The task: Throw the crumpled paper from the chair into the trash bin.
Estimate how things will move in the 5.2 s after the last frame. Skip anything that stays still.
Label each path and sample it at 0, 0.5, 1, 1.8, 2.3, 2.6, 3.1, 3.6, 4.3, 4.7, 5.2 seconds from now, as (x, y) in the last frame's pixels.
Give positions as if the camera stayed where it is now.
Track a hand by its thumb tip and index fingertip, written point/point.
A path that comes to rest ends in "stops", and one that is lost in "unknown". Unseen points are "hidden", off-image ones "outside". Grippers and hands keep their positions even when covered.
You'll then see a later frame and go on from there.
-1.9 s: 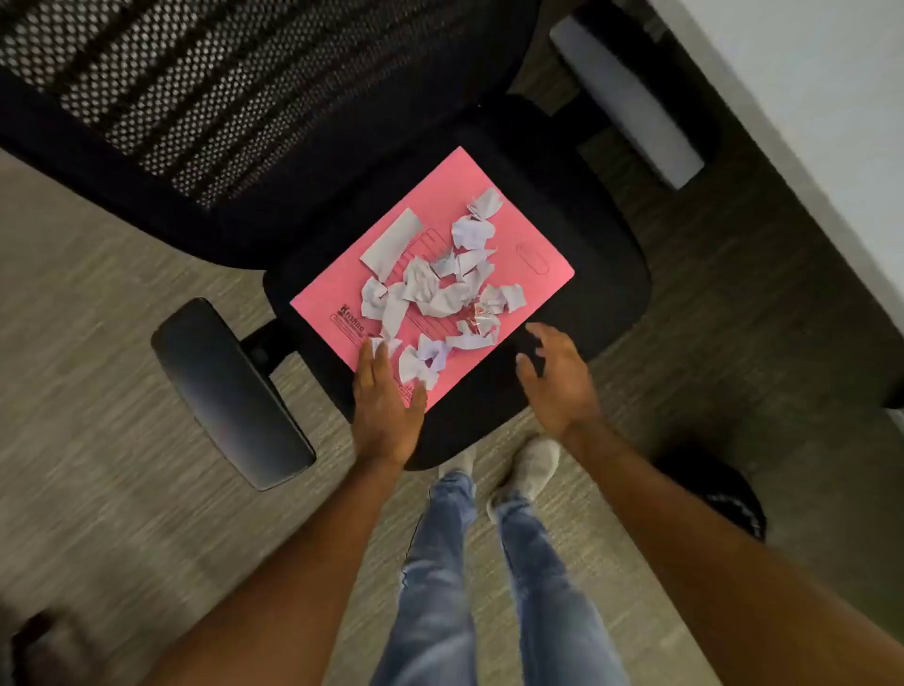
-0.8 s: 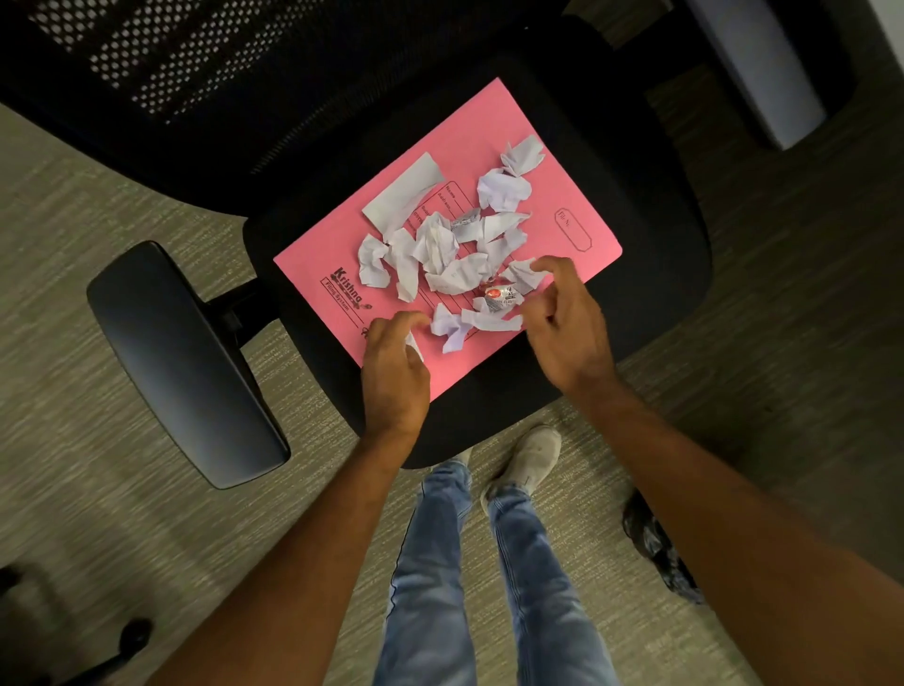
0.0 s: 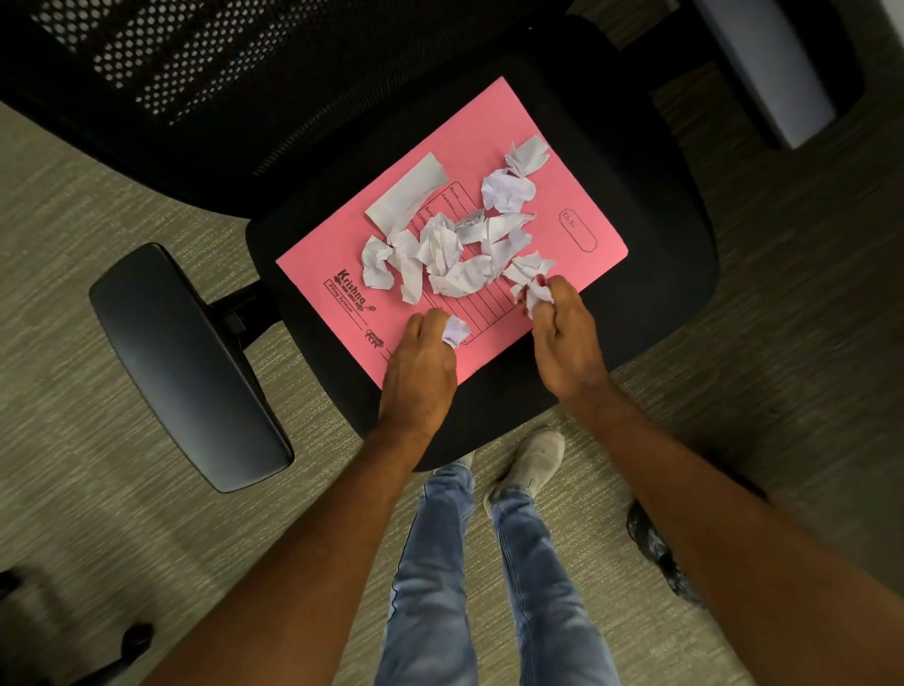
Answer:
bunch of crumpled white and lilac paper: (453, 332) (398, 341) (393, 265) (392, 274) (416, 269) (501, 283) (778, 480) (795, 597) (744, 558) (744, 558) hidden
bunch of crumpled paper with red print: (535, 293) (559, 267) (530, 271) (558, 172) (561, 165) (633, 244) (777, 493) (752, 618) (694, 529) stops
left hand: (437, 343)/(443, 317) (408, 353)/(416, 335) (423, 277)/(374, 235) (387, 290)/(380, 260) (413, 275)/(435, 261) (534, 281)/(539, 283) (796, 491)/(801, 470) (794, 610)/(815, 611) (746, 576)/(754, 545) (779, 582)/(780, 558) (816, 555)/(814, 526)
right hand: (545, 297)/(528, 298) (552, 272)/(546, 271) (507, 287)/(528, 250) (541, 171)/(541, 145) (551, 148)/(553, 155) (632, 242)/(646, 244) (826, 523)/(856, 537) (808, 653)/(823, 666) (752, 588)/(752, 580) (780, 610)/(779, 601) (839, 599)/(844, 586)

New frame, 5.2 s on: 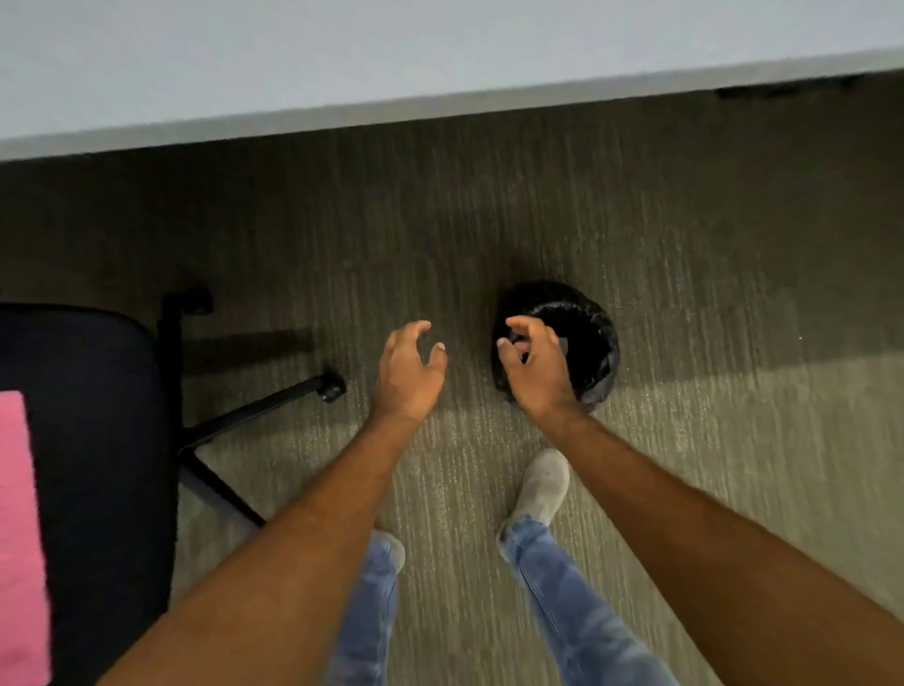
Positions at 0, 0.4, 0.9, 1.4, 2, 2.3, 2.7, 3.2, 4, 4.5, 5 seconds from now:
left hand: (429, 346)/(419, 325) (201, 398)/(194, 371) outside outside outside outside outside outside outside outside outside
right hand: (496, 342)/(501, 324) (301, 356)/(307, 331) (7, 457)/(7, 425) outside outside outside outside outside outside outside outside

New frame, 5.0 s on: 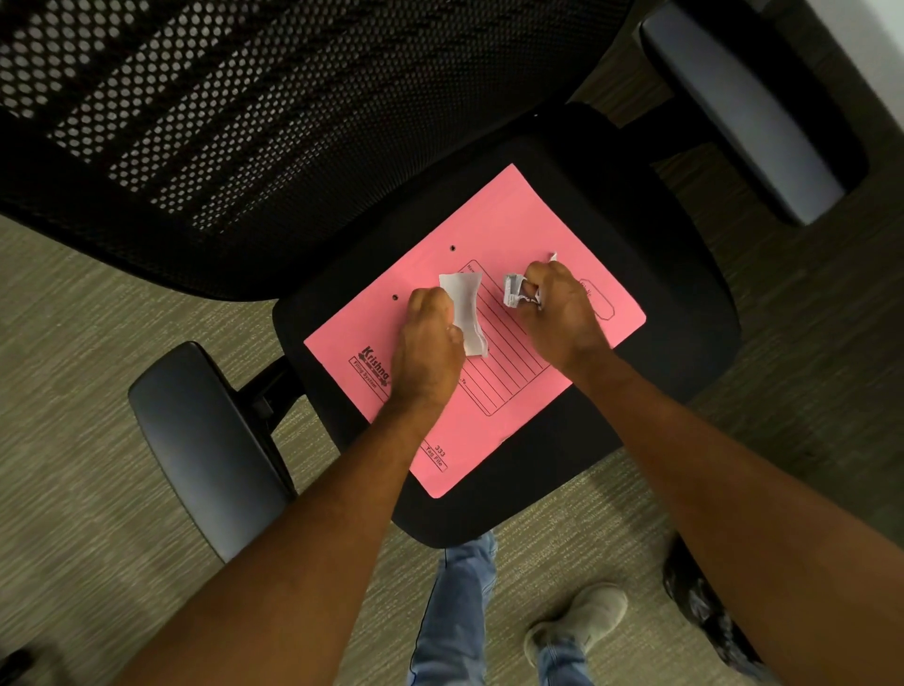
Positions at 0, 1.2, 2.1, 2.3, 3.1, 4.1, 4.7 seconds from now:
bunch of white paper scraps with flat strip: (463, 311) (524, 340) (878, 666) outside (777, 622) hidden hidden
bunch of crumpled pale lavender paper: (520, 291) (622, 337) outside outside (774, 642) hidden hidden
left hand: (446, 319)/(445, 302) (519, 354)/(541, 332) (869, 669)/(889, 677) outside (803, 640)/(797, 597) (872, 656)/(869, 632) (777, 481)/(780, 441)
right hand: (517, 291)/(524, 293) (598, 344)/(625, 338) outside outside (804, 657)/(797, 638) outside (855, 560)/(852, 530)

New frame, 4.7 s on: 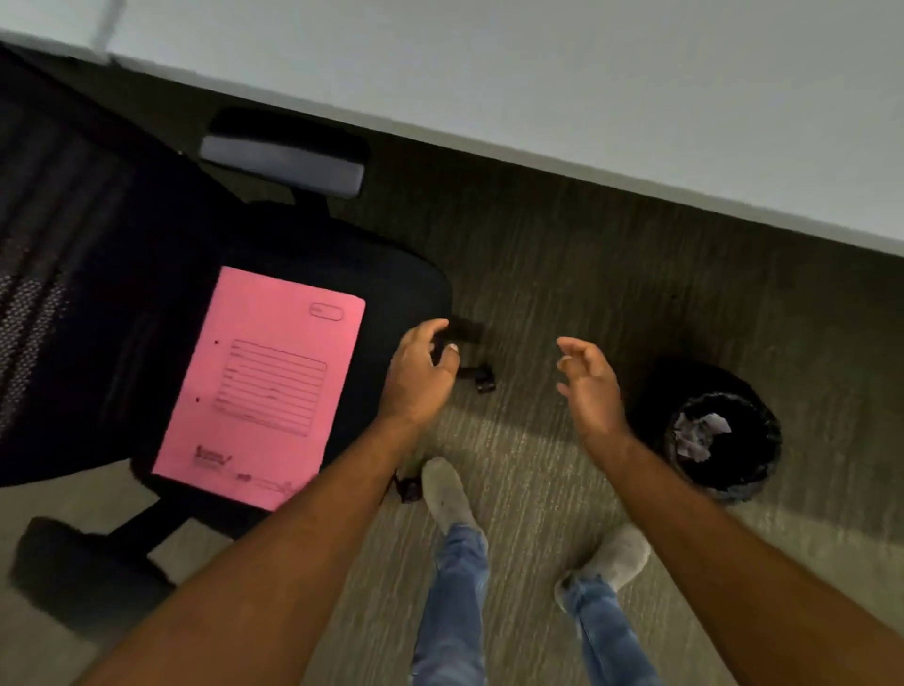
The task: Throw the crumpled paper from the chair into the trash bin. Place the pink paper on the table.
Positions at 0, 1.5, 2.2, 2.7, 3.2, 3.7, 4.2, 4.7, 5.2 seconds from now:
pink paper folder: (261, 386) (298, 381) (322, 169) outside outside outside outside outside outside
left hand: (451, 349)/(447, 322) (176, 406)/(187, 400) (129, 192)/(151, 184) outside outside outside outside outside outside
right hand: (564, 362)/(555, 343) (339, 387)/(322, 377) (387, 190)/(384, 179) outside outside outside outside outside outside

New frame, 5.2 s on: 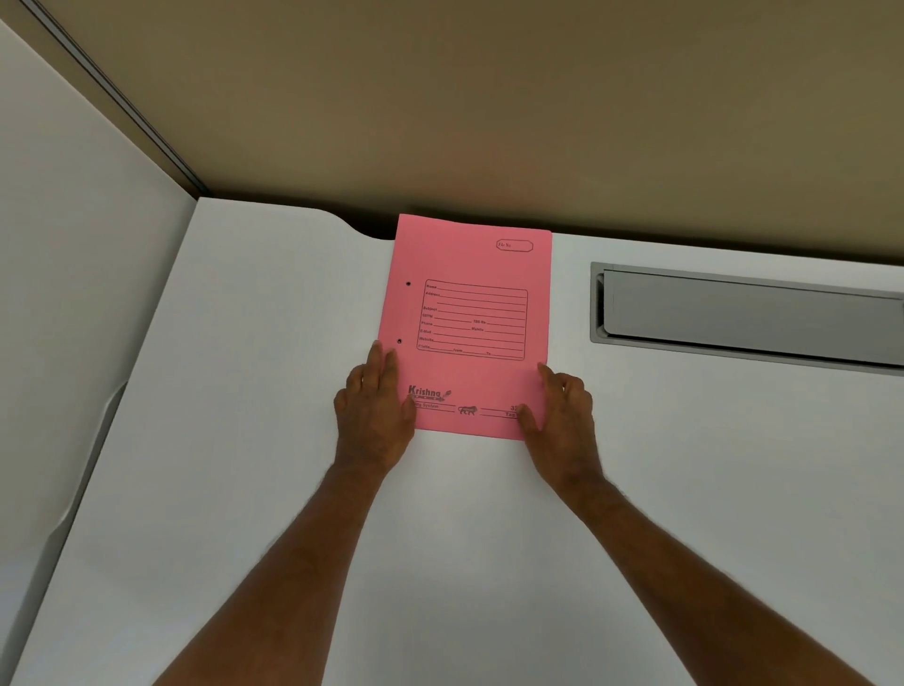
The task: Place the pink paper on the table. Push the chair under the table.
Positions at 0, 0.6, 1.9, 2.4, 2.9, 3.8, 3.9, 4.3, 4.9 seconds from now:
left hand: (416, 394)/(388, 361) (398, 549)/(364, 483) outside unknown
right hand: (519, 406)/(545, 370) (534, 525)/(565, 472) outside unknown

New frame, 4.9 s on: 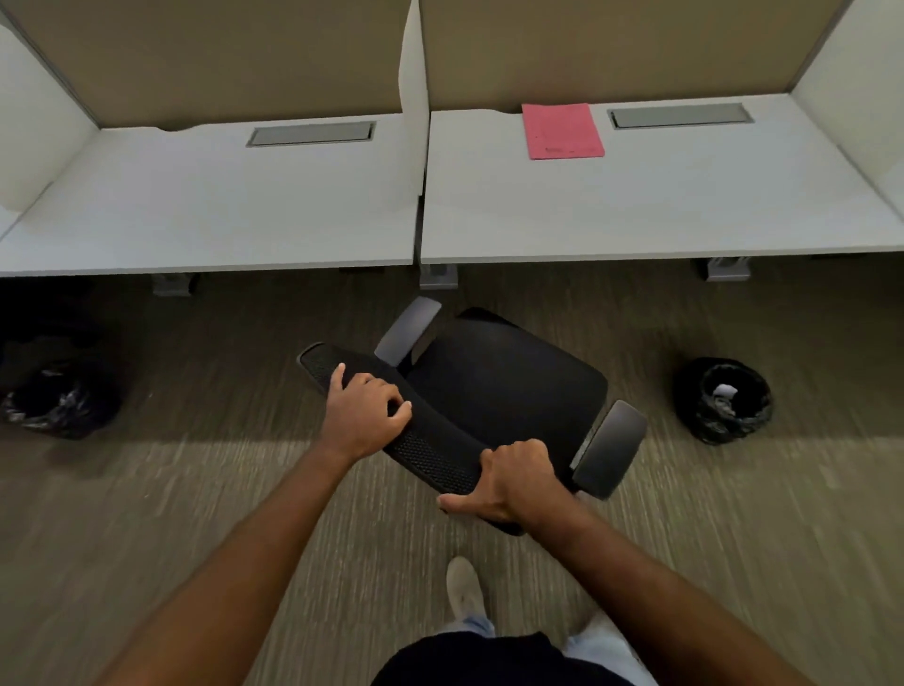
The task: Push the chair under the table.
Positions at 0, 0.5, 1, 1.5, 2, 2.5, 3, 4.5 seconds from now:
black mesh office chair: (473, 410) (504, 420) (524, 428) (574, 441) (615, 411) (629, 355) (623, 315) (619, 278)
left hand: (411, 406)/(398, 414) (476, 491)/(462, 442) (559, 516)/(514, 473) (658, 535)/(593, 488) (702, 472)/(638, 433) (701, 364)/(642, 347) (688, 282)/(634, 276) (674, 210)/(629, 209)
right hand: (443, 502)/(505, 477) (585, 515)/(614, 477) (669, 516)/(691, 481) (778, 532)/(782, 488) (756, 474)/(747, 436) (739, 372)/(741, 350) (719, 295)/(722, 277) (711, 213)/(714, 208)

